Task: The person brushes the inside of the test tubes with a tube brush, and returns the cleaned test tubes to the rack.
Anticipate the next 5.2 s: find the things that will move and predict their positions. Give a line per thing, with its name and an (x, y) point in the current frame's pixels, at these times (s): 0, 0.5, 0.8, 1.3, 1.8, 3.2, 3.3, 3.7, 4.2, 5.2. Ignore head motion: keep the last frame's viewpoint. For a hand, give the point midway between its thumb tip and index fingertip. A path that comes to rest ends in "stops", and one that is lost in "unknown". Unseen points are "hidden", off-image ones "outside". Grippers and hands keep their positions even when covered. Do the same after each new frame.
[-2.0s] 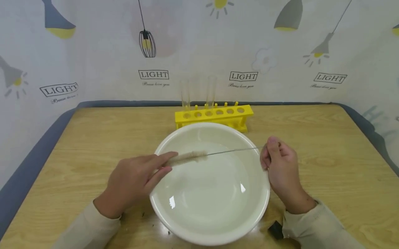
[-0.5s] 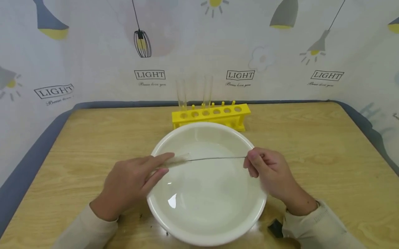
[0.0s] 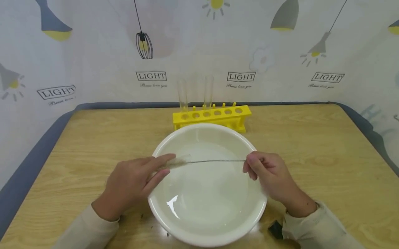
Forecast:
wire-handled tube brush: (198, 162) (199, 161) (201, 161) (204, 161) (206, 160) (209, 159) (209, 159) (210, 158) (212, 157) (219, 155)
right hand: (245, 163) (245, 162) (248, 159) (250, 158) (252, 157) (255, 154) (255, 154) (255, 153) (258, 151) (264, 147)

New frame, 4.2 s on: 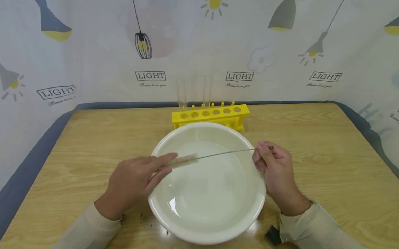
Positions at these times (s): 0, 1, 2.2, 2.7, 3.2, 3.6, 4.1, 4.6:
wire-handled tube brush: (211, 156) (217, 154) (225, 152) (229, 151) (234, 150) (237, 148) (241, 147) (241, 147)
right hand: (256, 150) (262, 146) (270, 144) (275, 142) (280, 141) (285, 140) (289, 138) (288, 136)

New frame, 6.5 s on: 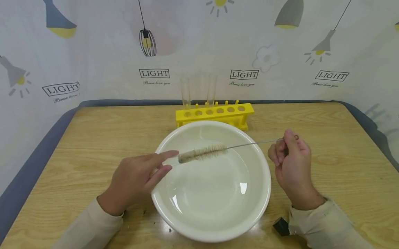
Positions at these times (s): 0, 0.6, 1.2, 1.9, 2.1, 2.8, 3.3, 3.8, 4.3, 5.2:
wire-handled tube brush: (238, 146) (233, 146) (231, 147) (230, 147) stops
right hand: (282, 138) (278, 141) (276, 141) (276, 142) (276, 142) (275, 143) stops

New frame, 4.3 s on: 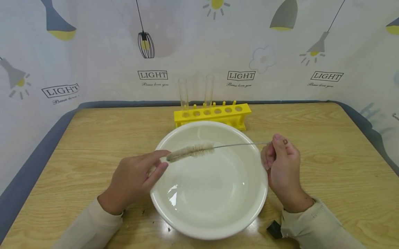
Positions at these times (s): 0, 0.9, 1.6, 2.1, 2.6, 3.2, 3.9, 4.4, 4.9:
wire-handled tube brush: (226, 145) (224, 146) (223, 147) (219, 149) (217, 149) stops
right hand: (270, 143) (269, 143) (268, 144) (265, 146) (264, 147) (263, 147) stops

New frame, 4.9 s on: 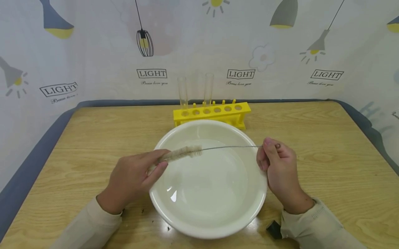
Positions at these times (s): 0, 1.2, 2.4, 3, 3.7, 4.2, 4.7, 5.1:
wire-handled tube brush: (214, 148) (214, 149) (214, 149) (213, 149) (210, 150) (210, 151) stops
right hand: (261, 148) (261, 148) (262, 149) (261, 150) (258, 151) (258, 152) (256, 154) (254, 154)

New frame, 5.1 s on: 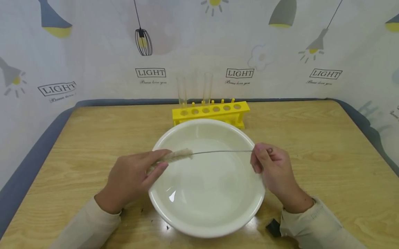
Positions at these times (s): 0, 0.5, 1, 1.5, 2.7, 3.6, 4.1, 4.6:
wire-handled tube brush: (206, 152) (203, 154) (201, 155) (201, 154) (201, 154) (200, 154) (199, 156) (198, 157)
right hand: (253, 153) (251, 155) (248, 157) (248, 157) (248, 157) (247, 158) stops

